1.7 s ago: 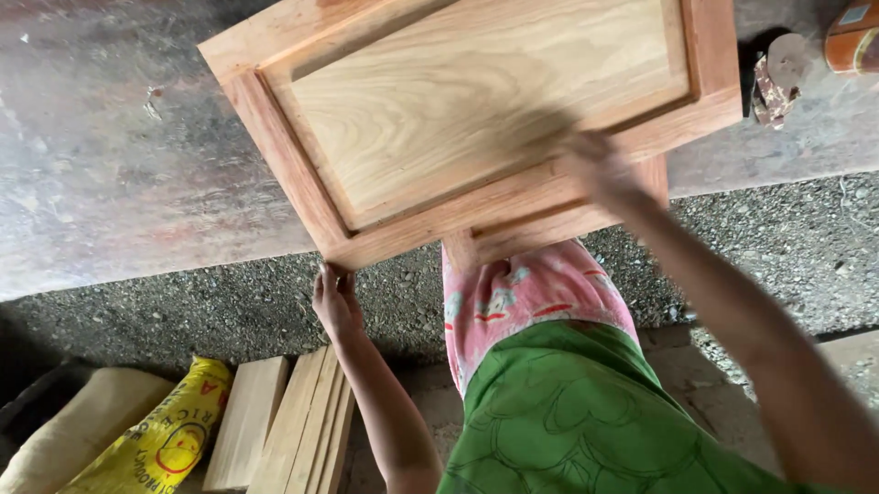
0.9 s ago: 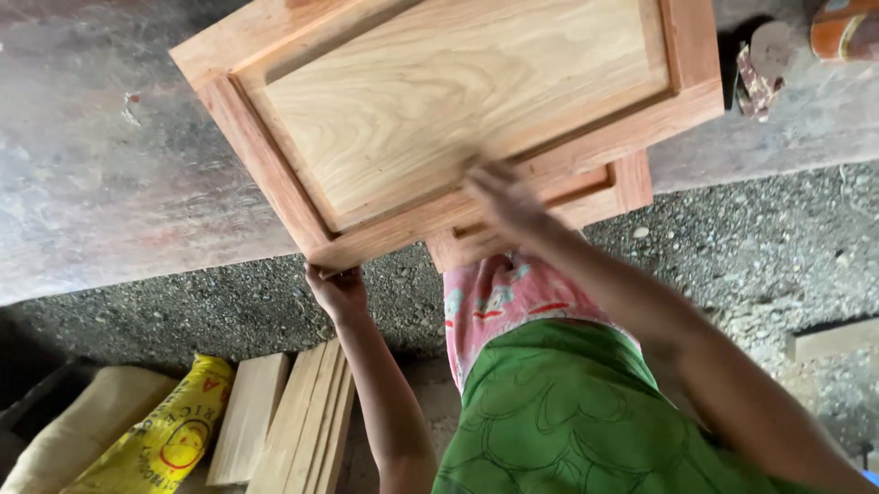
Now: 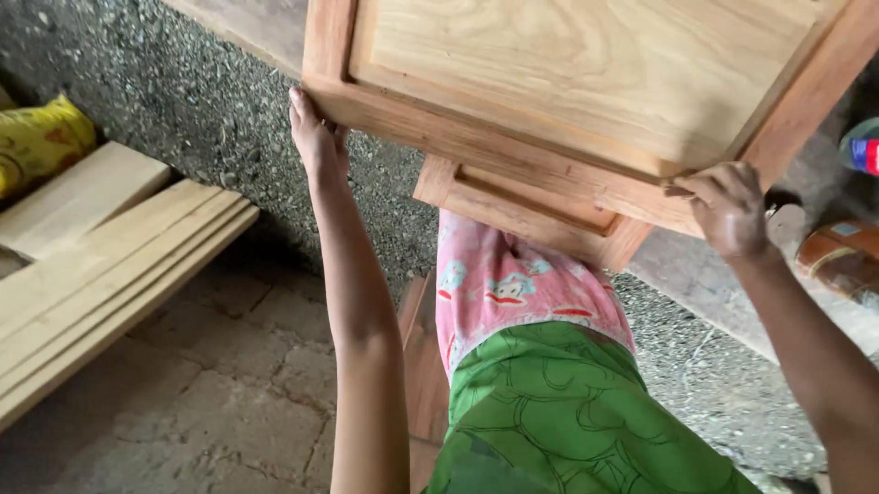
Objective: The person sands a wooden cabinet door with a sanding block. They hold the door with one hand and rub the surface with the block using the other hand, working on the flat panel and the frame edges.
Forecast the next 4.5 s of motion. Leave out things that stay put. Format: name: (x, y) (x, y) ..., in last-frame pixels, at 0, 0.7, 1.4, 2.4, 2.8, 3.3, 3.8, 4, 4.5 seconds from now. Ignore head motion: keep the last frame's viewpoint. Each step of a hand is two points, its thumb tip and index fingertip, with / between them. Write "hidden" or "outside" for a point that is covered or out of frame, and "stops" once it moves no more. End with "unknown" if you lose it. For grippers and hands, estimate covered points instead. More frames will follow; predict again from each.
small brown sanding block: (677, 184) (513, 123) (419, 97) (398, 91) (371, 92) (336, 75) (392, 90) (384, 87) (544, 144)
left hand: (292, 94)/(301, 88) (281, 89)/(309, 92) (282, 88)/(307, 97) (276, 90)/(303, 95) (269, 90)/(298, 90) (275, 88)/(303, 90) (272, 86)/(300, 91) (281, 86)/(305, 89) (401, 135)/(394, 132)
right hand: (682, 180)/(675, 176) (499, 130)/(507, 124) (400, 99)/(409, 93) (377, 89)/(390, 88) (368, 76)/(376, 89) (336, 66)/(347, 78) (384, 86)/(385, 87) (386, 86)/(378, 78) (540, 142)/(538, 137)

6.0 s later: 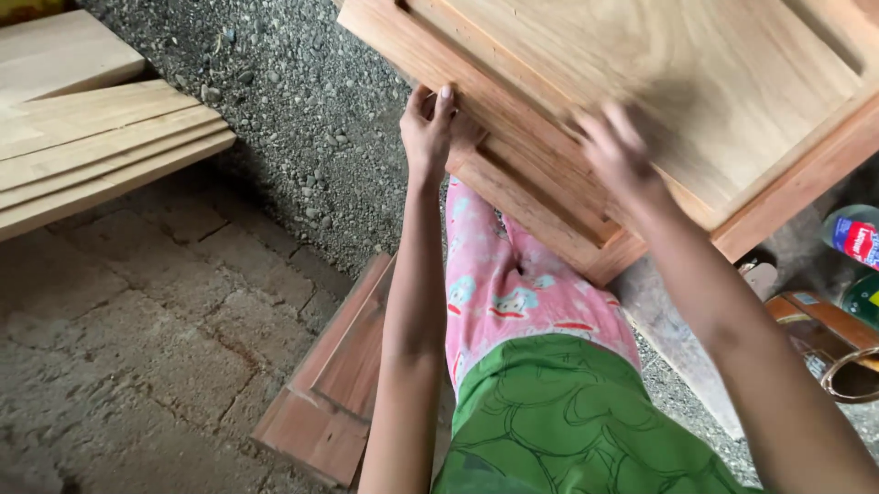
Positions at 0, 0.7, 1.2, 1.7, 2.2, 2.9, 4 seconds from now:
small brown sanding block: (580, 126) (692, 207) (704, 214) (694, 209) (580, 120) (523, 81) outside
left hand: (447, 90)/(450, 93) (457, 88)/(451, 90) (462, 89)/(460, 97) (458, 86)/(456, 100) (452, 89)/(437, 81) (443, 87)/(436, 83) (441, 83)/(418, 76)
right hand: (576, 122)/(573, 117) (694, 199)/(690, 202) (699, 209)/(702, 213) (703, 207)/(702, 206) (581, 126)/(579, 112) (524, 81)/(521, 74) (430, 1)/outside

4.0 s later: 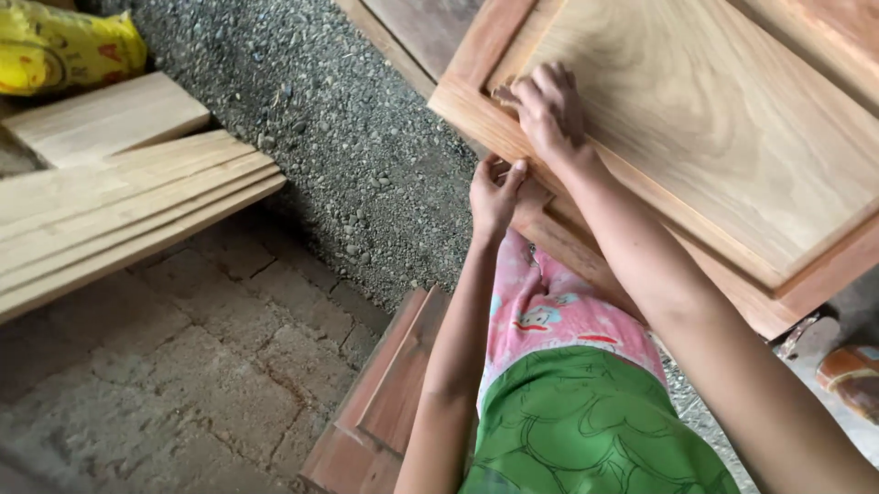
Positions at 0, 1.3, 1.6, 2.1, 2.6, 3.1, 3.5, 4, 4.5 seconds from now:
small brown sanding block: (507, 95) (641, 171) (507, 89) (518, 100) (493, 79) (502, 79) (493, 88) (539, 109) (646, 185)
left hand: (521, 163)/(495, 153) (456, 121)/(463, 121) stops
right hand: (515, 99)/(519, 91) (624, 188)/(623, 176) (509, 109)/(500, 99) (524, 125)/(506, 108) (499, 104)/(484, 92) (513, 98)/(504, 84) (488, 102)/(485, 93) (533, 126)/(522, 114) (637, 213)/(632, 184)

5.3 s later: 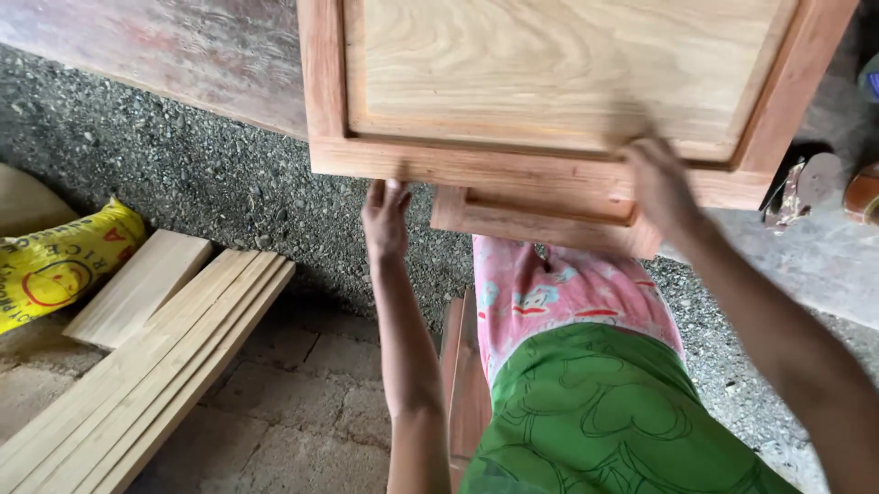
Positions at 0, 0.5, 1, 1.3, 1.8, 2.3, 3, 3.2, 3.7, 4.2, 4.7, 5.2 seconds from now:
small brown sanding block: (625, 147) (670, 150) (709, 162) (685, 159) (727, 170) (654, 182) (598, 183) (703, 191) (665, 199) (480, 178) (440, 176) (356, 169)
left hand: (396, 178)/(384, 166) (430, 178)/(419, 167) (427, 181)/(414, 171) (426, 179)/(414, 169) (426, 180)/(414, 170) (424, 181)/(413, 170) (424, 182)/(414, 170) (424, 183)/(413, 171) (382, 193)/(386, 178) (310, 179)/(323, 170) (294, 171)/(320, 169) (296, 169)/(317, 170)
right hand: (624, 158)/(609, 151) (664, 154)/(661, 148) (713, 160)/(699, 162) (680, 170)/(674, 159) (733, 163)/(717, 160) (673, 178)/(654, 170) (626, 189)/(598, 177) (736, 203)/(702, 185) (705, 219)/(664, 190) (506, 194)/(479, 176) (467, 188)/(439, 170) (384, 178)/(359, 163)

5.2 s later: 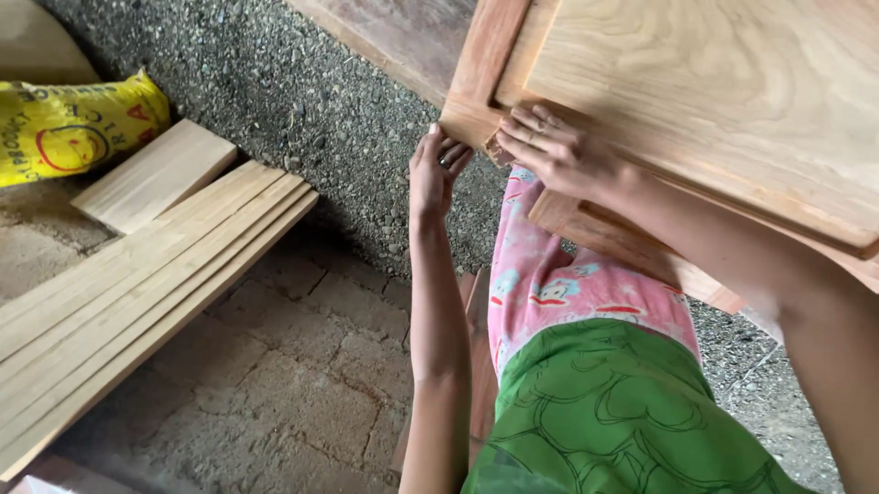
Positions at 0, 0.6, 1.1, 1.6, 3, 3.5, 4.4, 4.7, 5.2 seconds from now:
small brown sanding block: (501, 145) (508, 152) (474, 129) (476, 124) (478, 120) (503, 110) (494, 78) (495, 105) (497, 104)
left hand: (434, 125)/(449, 131) (430, 125)/(447, 128) (435, 123)/(450, 127) (433, 123)/(447, 126) (436, 123)/(453, 126) (435, 124)/(450, 129) (470, 62)/(462, 41) (454, 75)/(458, 69) (448, 60)/(461, 77)
right hand: (527, 163)/(509, 141) (514, 159)/(503, 141) (494, 146)/(474, 126) (502, 144)/(480, 122) (496, 132)/(478, 105) (499, 118)/(501, 105) (490, 51)/(492, 71) (491, 85)/(498, 107) (493, 87)/(496, 112)

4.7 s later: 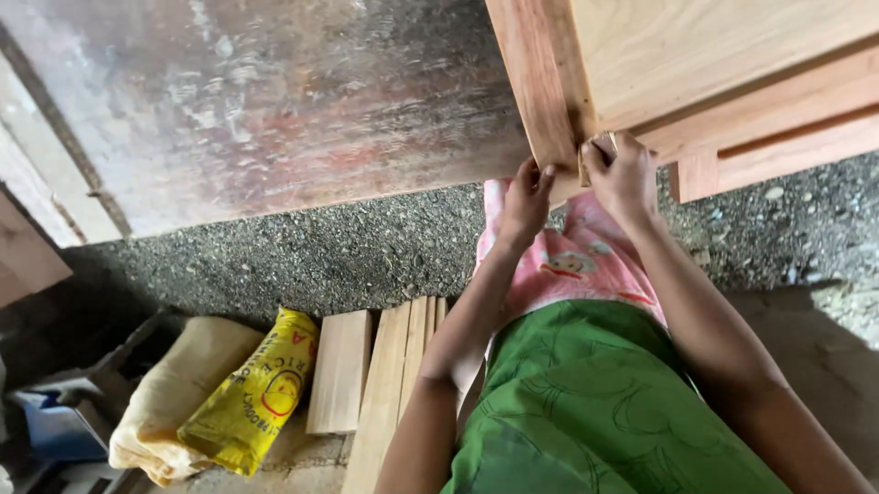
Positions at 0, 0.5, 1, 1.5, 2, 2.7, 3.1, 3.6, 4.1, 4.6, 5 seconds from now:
small brown sanding block: (596, 155) (596, 152) (602, 153) (599, 154) (596, 155) (597, 157) (599, 153) (599, 147) (614, 109) (543, 42) (569, 116)
left hand: (552, 164)/(541, 154) (535, 157)/(546, 156) (540, 162)/(551, 158) (536, 158)/(547, 154) (538, 151)/(548, 147) (541, 155)/(550, 153) (541, 155)/(548, 152) (539, 150)/(549, 145) (538, 159)/(548, 154) (545, 167)/(544, 150) (548, 169)/(546, 148)
right hand: (582, 145)/(598, 153) (583, 144)/(599, 157) (584, 153)/(597, 163) (579, 152)/(594, 170) (581, 146)/(594, 157) (582, 152)/(596, 163) (585, 150)/(598, 159) (583, 157)/(597, 172) (601, 119)/(603, 114) (527, 54)/(527, 30) (559, 135)/(553, 107)

